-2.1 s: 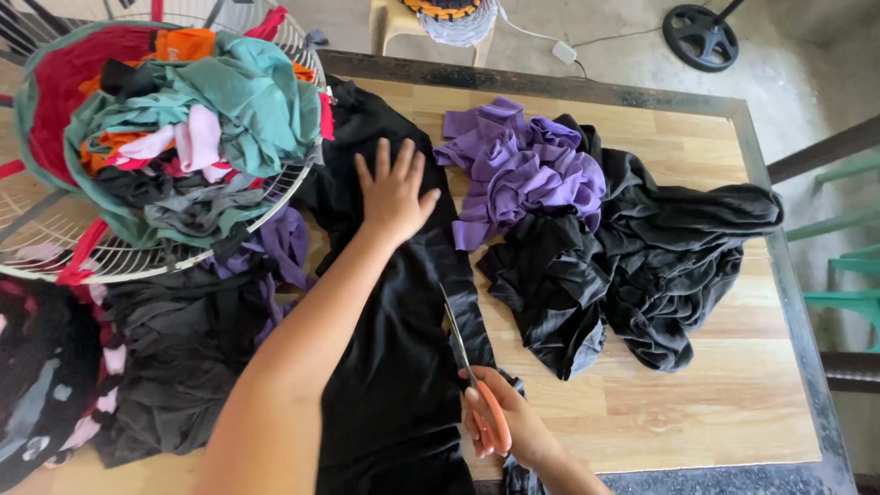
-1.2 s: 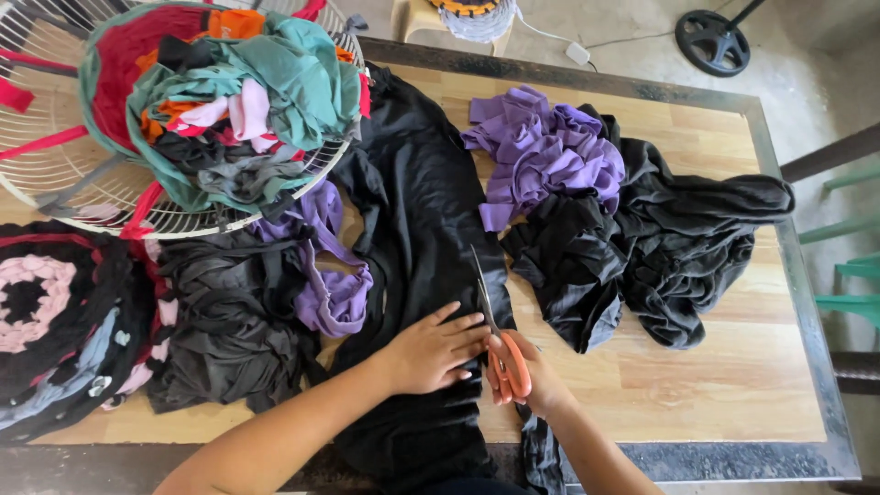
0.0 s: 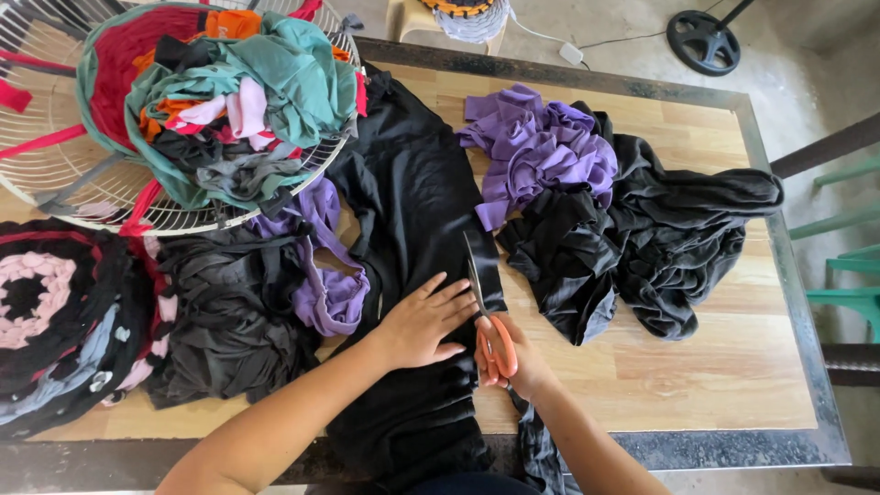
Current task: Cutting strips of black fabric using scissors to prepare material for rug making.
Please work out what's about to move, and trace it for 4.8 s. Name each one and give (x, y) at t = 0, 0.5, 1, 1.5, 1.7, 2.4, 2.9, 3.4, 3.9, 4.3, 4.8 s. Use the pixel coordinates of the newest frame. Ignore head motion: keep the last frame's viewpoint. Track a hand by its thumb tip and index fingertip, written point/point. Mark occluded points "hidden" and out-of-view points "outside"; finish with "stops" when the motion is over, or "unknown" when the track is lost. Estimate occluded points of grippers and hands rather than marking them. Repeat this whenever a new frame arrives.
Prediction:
orange-handled scissors: (485, 316) (484, 316) (485, 318) (484, 319) (483, 319) (485, 307) (481, 303) (482, 297) (483, 300) (482, 291) (486, 286)
long black fabric piece: (417, 268) (415, 271) (412, 271) (416, 277) (416, 282) (420, 288) (415, 284) (420, 293) (412, 295) (418, 302) (420, 306)
left hand: (459, 352)/(474, 304) (452, 371)/(472, 329) (459, 343)/(472, 297) (455, 363)/(472, 319) (453, 370)/(471, 327) (454, 378)/(473, 338) (456, 345)/(471, 302) (454, 364)/(470, 322) (463, 327)/(471, 283) (463, 344)/(472, 297) (461, 354)/(475, 309)
right hand: (484, 318)/(478, 332) (485, 315)/(477, 328) (481, 319)/(479, 332) (482, 322)/(476, 333) (480, 322)/(476, 331) (483, 302)/(478, 319) (482, 300)/(474, 321) (483, 292)/(477, 312) (482, 300)/(475, 314) (486, 287)/(475, 311) (488, 281)/(479, 300)

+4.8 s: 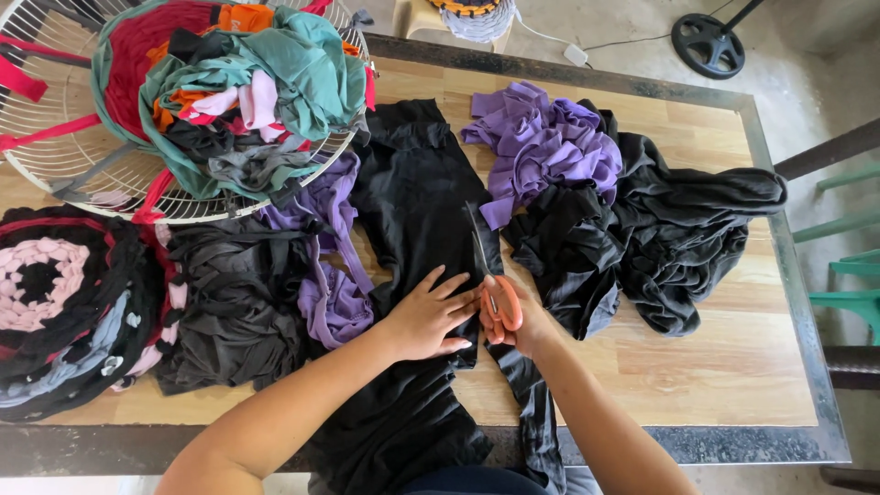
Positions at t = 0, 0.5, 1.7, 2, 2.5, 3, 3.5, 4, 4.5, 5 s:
orange-handled scissors: (490, 279) (488, 286) (491, 292) (496, 321) (498, 326) (501, 303) (495, 289) (491, 283) (489, 279) (488, 270)
long black fabric piece: (424, 298) (422, 299) (422, 317) (425, 323) (421, 306) (432, 317) (425, 323) stops
left hand: (464, 347)/(478, 302) (465, 312)/(476, 269) (456, 295)/(456, 256) (443, 235)/(449, 220) (459, 177)/(460, 148) (460, 325)/(471, 304) (471, 341)/(489, 302) (471, 356)/(489, 314) (472, 358)/(487, 314) (475, 366)/(495, 320)
right hand: (492, 274)/(482, 293) (488, 285)/(479, 298) (489, 297)/(485, 277) (495, 326)/(490, 303) (495, 327)/(485, 315) (502, 303)/(488, 315) (497, 289)/(485, 304) (491, 281)/(480, 298) (489, 273)/(480, 299) (492, 261)/(477, 282)

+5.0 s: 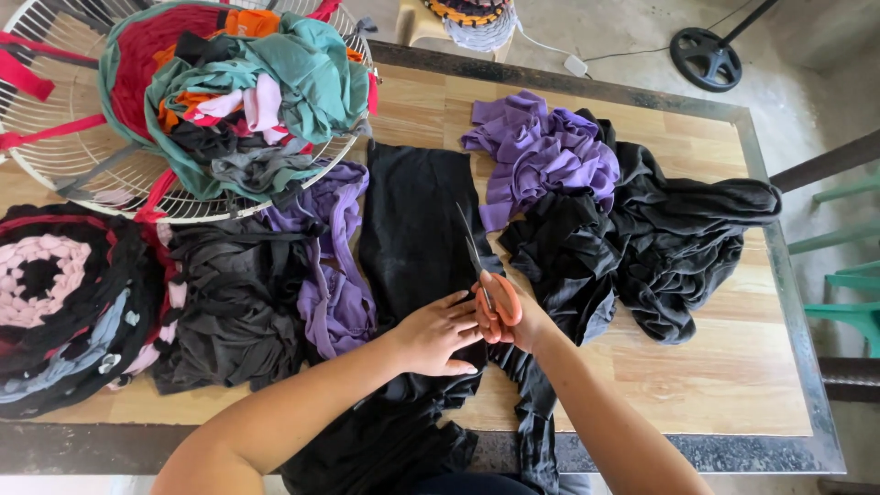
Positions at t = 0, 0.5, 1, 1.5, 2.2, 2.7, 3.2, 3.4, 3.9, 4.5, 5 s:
orange-handled scissors: (485, 278) (483, 267) (481, 258) (479, 250) (473, 229) (464, 214) (461, 205) (474, 204) (530, 216) (549, 228) (596, 210)
long black fabric piece: (426, 333) (425, 329) (425, 328) (425, 333) (422, 336) (422, 333) (421, 330) (425, 332) (435, 351) stops
black fabric strip: (531, 382) (531, 382) (531, 382) (531, 382) (531, 382) (531, 382) (531, 382) (531, 382) (525, 363) (547, 379) (535, 260)
left hand: (472, 374)/(492, 327) (474, 375)/(496, 319) (467, 316)/(474, 269) (469, 327)/(478, 281) (470, 339)/(486, 286) (471, 342)/(486, 292) (472, 341)/(486, 290) (472, 339)/(486, 289) (513, 284)/(510, 280) (539, 407)/(565, 386) (581, 229)/(578, 217)
right hand: (489, 268)/(474, 289) (484, 256)/(473, 279) (482, 249)/(478, 278) (477, 242)/(476, 268) (472, 221)/(464, 241) (461, 206)/(456, 226) (460, 197)/(454, 217) (472, 198)/(465, 212) (544, 220)/(512, 230) (564, 231)/(528, 239) (615, 225)/(570, 222)

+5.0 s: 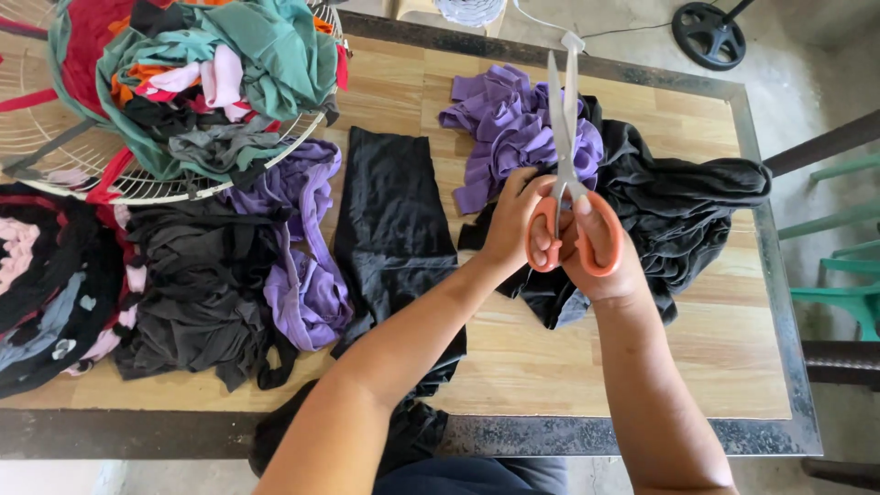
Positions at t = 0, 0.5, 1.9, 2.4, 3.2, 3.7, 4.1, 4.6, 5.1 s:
orange-handled scissors: (568, 182) (513, 272) (506, 294) (508, 304) (500, 319) (492, 299) (439, 229) stops
long black fabric piece: (399, 316) (409, 318) (400, 236) (398, 181) (394, 168) (396, 171) (385, 170) stops
left hand: (558, 204)/(556, 191) (442, 322)/(449, 282) (438, 272)/(435, 238) (436, 208)/(424, 172) (433, 300)/(434, 241) (409, 318)/(408, 298) (401, 330)/(408, 312) (402, 338)/(407, 309) (412, 320)/(412, 311)
right hand: (585, 196)/(542, 195) (516, 268)/(506, 293) (507, 296)/(497, 304) (509, 311)/(500, 312) (498, 331)/(493, 328) (489, 313)/(485, 308) (431, 229)/(430, 237) (441, 220)/(435, 233) (440, 222)/(433, 235)

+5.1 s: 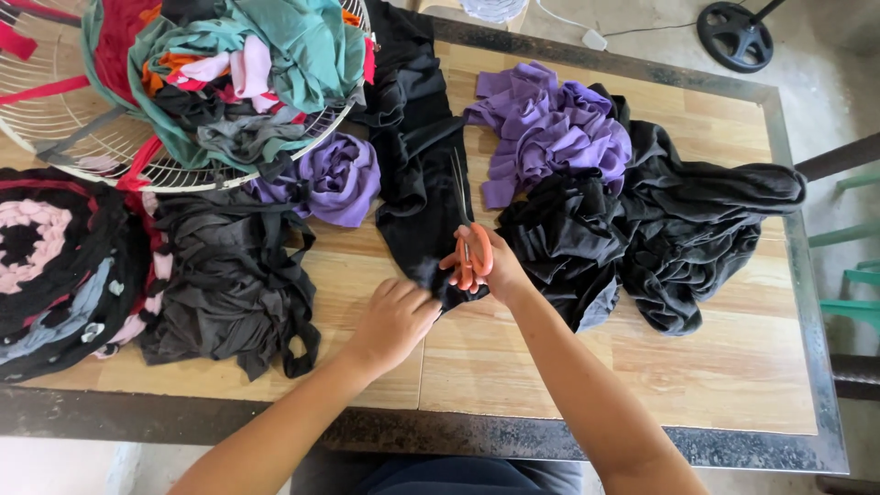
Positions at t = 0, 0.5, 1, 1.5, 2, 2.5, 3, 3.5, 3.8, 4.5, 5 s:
orange-handled scissors: (466, 230) (472, 230) (526, 294) (526, 346) (523, 360) (495, 334) (493, 332) (493, 333) (486, 322) (477, 315) (493, 313)
left hand: (434, 323)/(433, 314) (441, 299)/(433, 246) (470, 271)/(466, 219) (460, 305)/(459, 261) (446, 281)/(441, 278) (450, 286)/(452, 276) (442, 285)/(448, 274) (446, 282)/(451, 272) (445, 282)/(450, 270) (446, 285)/(452, 274) (459, 323)/(467, 301)
right hand: (467, 225)/(458, 238) (471, 226)/(461, 240) (525, 302)/(518, 301) (528, 353)/(517, 354) (534, 365)/(513, 372) (500, 335)/(483, 341) (494, 335)/(481, 337) (494, 336)/(482, 339) (489, 322)/(473, 330) (481, 314)/(465, 324) (502, 306)/(481, 325)

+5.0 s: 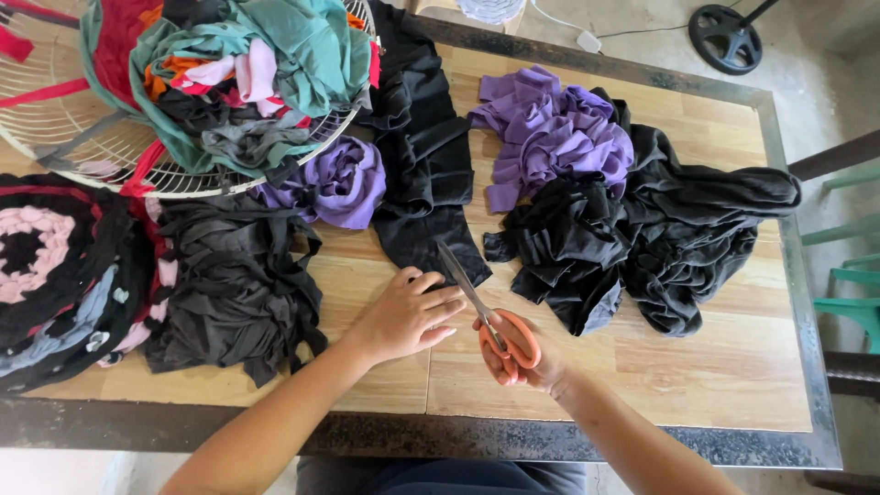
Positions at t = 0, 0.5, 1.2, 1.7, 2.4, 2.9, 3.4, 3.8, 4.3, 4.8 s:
orange-handled scissors: (487, 318) (494, 330) (487, 318) (487, 306) (487, 298) stops
long black fabric piece: (419, 158) (423, 170) (424, 181) (428, 181) (429, 189) (431, 198) (434, 204) stops
left hand: (453, 328)/(460, 306) (461, 347)/(464, 328) (470, 368)/(471, 346) (475, 376)/(478, 351) (468, 350)/(477, 304) (474, 369)/(480, 318) (476, 390)/(491, 339) (464, 330)/(472, 289) (458, 328)/(463, 292) (464, 329)/(472, 285)
right hand: (496, 311)/(475, 330) (496, 332)/(484, 341) (490, 323)/(477, 331) (489, 306)/(479, 319) (487, 298)/(486, 319) (485, 288)/(478, 306) (490, 285)/(476, 300) (481, 287)/(477, 304) (480, 289)/(474, 307) (478, 298)/(477, 314)

